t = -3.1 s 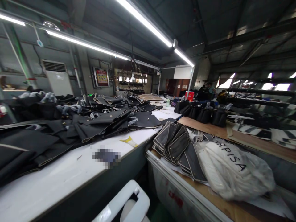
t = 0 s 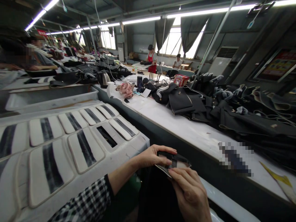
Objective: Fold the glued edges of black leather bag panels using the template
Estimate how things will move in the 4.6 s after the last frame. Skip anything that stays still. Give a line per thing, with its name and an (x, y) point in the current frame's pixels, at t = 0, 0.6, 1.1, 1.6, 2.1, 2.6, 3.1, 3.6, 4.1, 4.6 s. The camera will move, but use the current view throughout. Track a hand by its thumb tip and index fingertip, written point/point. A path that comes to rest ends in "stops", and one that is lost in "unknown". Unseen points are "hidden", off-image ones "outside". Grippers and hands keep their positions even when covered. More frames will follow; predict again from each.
black leather bag with studded base: (160, 194) (169, 205) (159, 204) (159, 201) (167, 199) (168, 187) (168, 181) (163, 177) (161, 178) (160, 179)
left hand: (172, 165)/(177, 153) (176, 174)/(180, 162) (163, 146)/(177, 155) (170, 154)/(178, 154) (169, 156)/(174, 153) (166, 155)/(170, 152) (164, 154)/(169, 152) (182, 164)/(183, 162) (177, 164)/(177, 161) (175, 165)/(176, 164)

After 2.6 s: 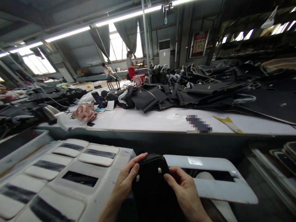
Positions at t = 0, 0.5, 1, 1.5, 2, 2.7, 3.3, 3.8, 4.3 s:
black leather bag with studded base: (153, 192) (150, 186) (143, 188) (141, 189) (140, 192) (137, 197) (135, 197) (137, 199) (135, 204)
left hand: (139, 162)/(145, 155) (137, 162)/(144, 155) (154, 162)/(156, 158) (150, 165)/(152, 160) (148, 167)/(151, 164) (141, 169)/(146, 170) (141, 169)/(145, 169) (144, 169)/(147, 165) (145, 173)/(142, 169)
right hand: (165, 173)/(164, 175) (163, 173)/(163, 180) (157, 177)/(156, 182) (156, 178)/(154, 183) (154, 180)/(152, 186) (151, 185)/(149, 189) (149, 181)/(148, 188) (149, 178)/(149, 185) (147, 183)/(147, 190)

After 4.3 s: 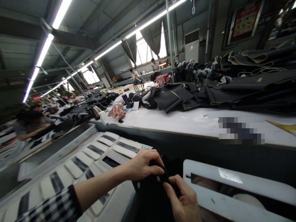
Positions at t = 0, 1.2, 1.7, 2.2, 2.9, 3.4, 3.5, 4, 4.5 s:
black leather bag with studded base: (155, 199) (122, 199) (145, 213) (152, 199) (162, 189) (163, 193) (163, 192) (162, 191) (149, 198)
right hand: (167, 183)/(167, 190) outside/(173, 212) (162, 185)/(161, 174) (163, 177)/(166, 182) (172, 165)/(178, 176) (172, 164)/(177, 173) (174, 165)/(177, 173) (177, 172)/(177, 179) (159, 171)/(155, 171)

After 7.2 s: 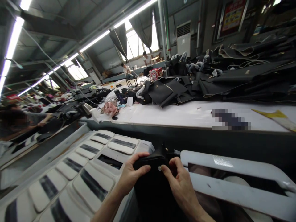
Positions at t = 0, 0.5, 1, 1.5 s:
left hand: (150, 167)/(149, 156) (130, 167)/(141, 169) (138, 172)/(142, 176) (135, 170)/(139, 175)
right hand: (164, 164)/(168, 169) (162, 161)/(168, 168) (163, 161)/(168, 167) (135, 206)/(137, 178)

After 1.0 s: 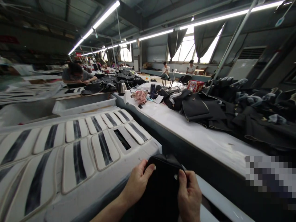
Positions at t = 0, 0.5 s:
right hand: (182, 172)/(181, 180) (141, 190)/(150, 169)

